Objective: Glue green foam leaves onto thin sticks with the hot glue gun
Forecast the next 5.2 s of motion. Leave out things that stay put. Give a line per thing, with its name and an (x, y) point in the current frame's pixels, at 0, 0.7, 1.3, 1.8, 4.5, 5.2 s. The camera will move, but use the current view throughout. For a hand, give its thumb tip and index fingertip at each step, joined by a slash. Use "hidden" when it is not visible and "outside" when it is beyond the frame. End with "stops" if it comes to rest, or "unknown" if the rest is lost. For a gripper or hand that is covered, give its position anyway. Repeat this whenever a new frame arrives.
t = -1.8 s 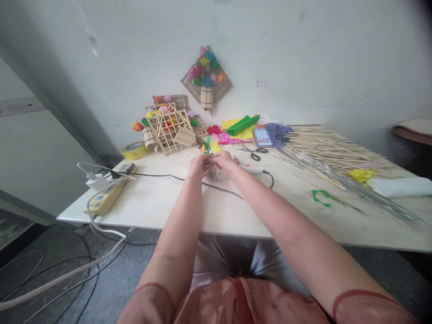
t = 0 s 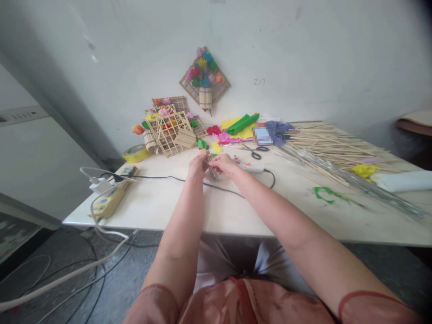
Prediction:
right hand: (209, 164)/(211, 164) (212, 162)/(213, 163) (212, 162)/(212, 164) (211, 162)/(213, 166) (219, 161)/(219, 162) (213, 160)/(214, 161)

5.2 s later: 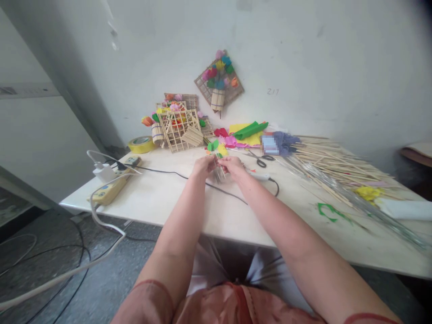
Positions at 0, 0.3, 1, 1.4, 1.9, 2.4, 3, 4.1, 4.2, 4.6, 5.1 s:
bunch of thin sticks with green leaves: (212, 152) (213, 152) (213, 151) (213, 150) (212, 150) (212, 151) (213, 150) (214, 149) (214, 149) (205, 145) (193, 145)
left hand: (216, 156)/(215, 156) (216, 155)/(215, 157) (216, 156)/(216, 156) (218, 154)/(216, 157) (216, 154)/(216, 156) (216, 153)/(215, 156) (218, 153)/(216, 157) (219, 154)/(218, 155) (218, 154)/(218, 154) (212, 147)/(212, 151) (202, 145)/(201, 150)

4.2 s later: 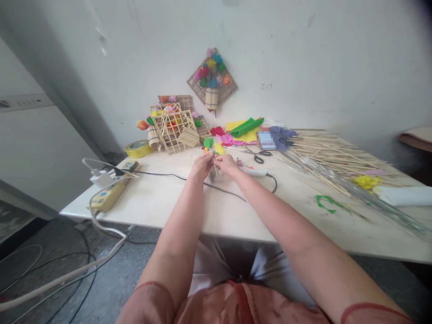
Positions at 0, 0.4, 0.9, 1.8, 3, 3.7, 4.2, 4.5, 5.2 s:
bunch of thin sticks with green leaves: (210, 148) (200, 145) (189, 146) (198, 149) (206, 151) (208, 151) (209, 151) (211, 149) (205, 149)
left hand: (215, 153)/(214, 153) (208, 147)/(209, 150) (198, 145)/(197, 150) (204, 151)/(205, 153) (210, 155)/(210, 156) (211, 156)/(212, 156) (212, 156)/(213, 156) (214, 153)/(214, 155) (209, 153)/(210, 153)
right hand: (213, 162)/(217, 167) (212, 157)/(213, 163) (219, 168)/(215, 168) (213, 162)/(214, 165) (210, 158)/(211, 161) (212, 159)/(213, 161) (212, 158)/(213, 160) (212, 157)/(212, 160) (209, 158)/(207, 161)

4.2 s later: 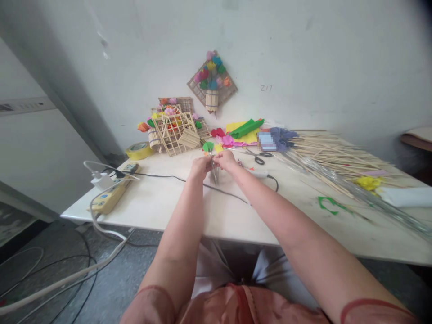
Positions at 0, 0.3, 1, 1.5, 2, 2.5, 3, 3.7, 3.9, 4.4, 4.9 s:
bunch of thin sticks with green leaves: (210, 152) (211, 150) (206, 150) (202, 149) (204, 148) (198, 144) (185, 145) (188, 148) (199, 151) (205, 151) (205, 150)
left hand: (213, 157)/(214, 157) (214, 155)/(215, 156) (210, 154)/(210, 155) (209, 152)/(209, 154) (210, 150)/(212, 153) (206, 147)/(208, 151) (196, 145)/(198, 148) (198, 149)/(200, 152) (206, 153)/(207, 155) (211, 155)/(212, 157) (211, 155)/(212, 155)

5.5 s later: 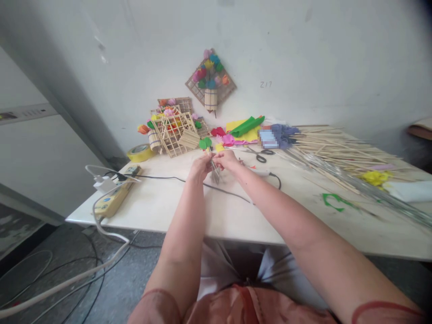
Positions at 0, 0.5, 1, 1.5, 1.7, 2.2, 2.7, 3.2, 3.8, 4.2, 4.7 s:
bunch of thin sticks with green leaves: (207, 149) (197, 148) (196, 150) (202, 151) (203, 152) (205, 151) (206, 150) (192, 150) (194, 150) stops
left hand: (213, 154)/(215, 155) (204, 150)/(205, 152) (203, 151)/(204, 153) (208, 155)/(209, 156) (209, 155)/(210, 157) (211, 154)/(212, 156) (213, 153)/(214, 156) (199, 150)/(201, 153) (201, 152)/(203, 154) stops
right hand: (214, 160)/(215, 162) (223, 160)/(223, 161) (221, 174)/(221, 176) (216, 163)/(217, 166) (215, 161)/(216, 165) (214, 161)/(213, 164) (215, 162)/(213, 165) (219, 164)/(219, 167) (216, 172)/(216, 169) (211, 171)/(214, 169) (218, 168)/(218, 168)

